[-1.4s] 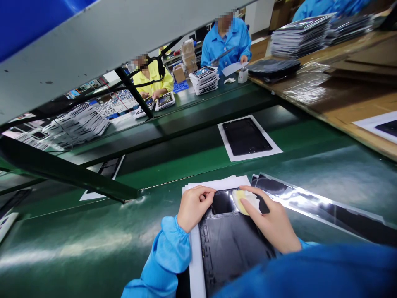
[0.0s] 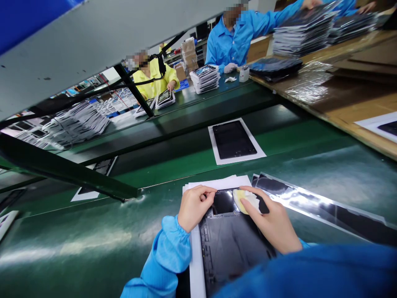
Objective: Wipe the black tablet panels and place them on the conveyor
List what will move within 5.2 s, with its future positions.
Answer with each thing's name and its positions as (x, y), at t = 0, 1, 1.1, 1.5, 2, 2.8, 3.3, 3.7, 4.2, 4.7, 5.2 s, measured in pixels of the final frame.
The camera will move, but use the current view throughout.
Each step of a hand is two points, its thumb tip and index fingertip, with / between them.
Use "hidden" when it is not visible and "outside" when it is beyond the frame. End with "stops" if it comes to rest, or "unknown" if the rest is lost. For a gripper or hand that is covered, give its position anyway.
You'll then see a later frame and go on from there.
yellow and white wiping sponge: (247, 201) (247, 201) (246, 201) (247, 202) (246, 202) (247, 202) (247, 202) (246, 201) (244, 202) (254, 201) (263, 200)
glossy black film strip: (233, 201) (232, 201) (231, 201) (230, 201) (227, 201) (227, 202) stops
left hand: (210, 194)/(217, 195) (210, 194)/(218, 194) (210, 194)/(218, 194) (213, 197)/(217, 193) (213, 198)/(216, 194) (213, 197)/(216, 194) (213, 198)/(216, 195) (214, 199)/(211, 191) (205, 211)/(215, 206) (210, 213)/(221, 213) (212, 211)/(223, 209)

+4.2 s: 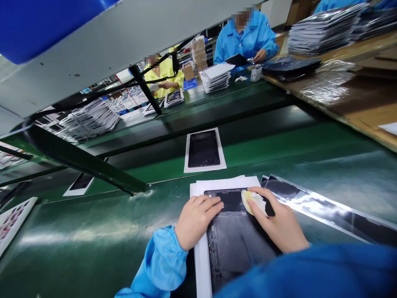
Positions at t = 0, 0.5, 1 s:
yellow and white wiping sponge: (254, 202) (264, 202) (274, 202)
left hand: (212, 209)/(223, 204) (218, 211)/(228, 212) (219, 209)/(231, 208)

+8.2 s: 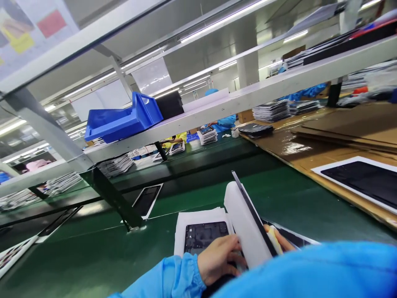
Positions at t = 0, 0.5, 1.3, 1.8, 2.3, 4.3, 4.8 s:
yellow and white wiping sponge: hidden (270, 237) (263, 232) (257, 230) (252, 227) outside hidden
black tablet panel with white sheet: (251, 223) (232, 231) (227, 211) (262, 156) hidden (253, 172) (253, 172)
glossy black film strip: hidden hidden hidden hidden hidden (290, 240) (281, 235)
left hand: (239, 234)/(248, 246) (222, 223)/(226, 220) (210, 198)/(216, 186) (240, 154)/(241, 152) unknown

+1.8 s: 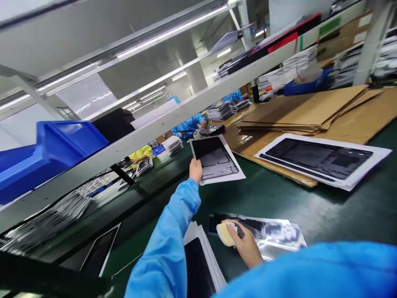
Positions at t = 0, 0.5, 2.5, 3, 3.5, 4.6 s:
yellow and white wiping sponge: (226, 233) (223, 232) (340, 270) hidden hidden (326, 259)
black tablet panel with white sheet: (215, 158) hidden (203, 182) stops
right hand: (225, 225)/(222, 224) (223, 222)/(217, 222) (337, 252)/(320, 247) unknown

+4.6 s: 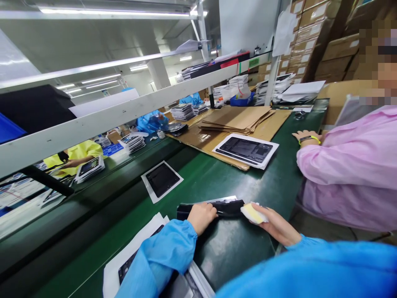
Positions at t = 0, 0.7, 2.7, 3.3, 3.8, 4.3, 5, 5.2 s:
yellow and white wiping sponge: (254, 214) (254, 217) hidden (168, 230) (163, 235) stops
glossy black film strip: (214, 210) (212, 209) (142, 242) (150, 247) (151, 249) stops
left hand: (215, 214)/(211, 215) (209, 209)/(209, 215) (122, 248)/(129, 242) (132, 257)/(139, 250) (134, 257)/(141, 252) (134, 257)/(142, 252) (136, 257)/(142, 250) (138, 260)/(141, 252)

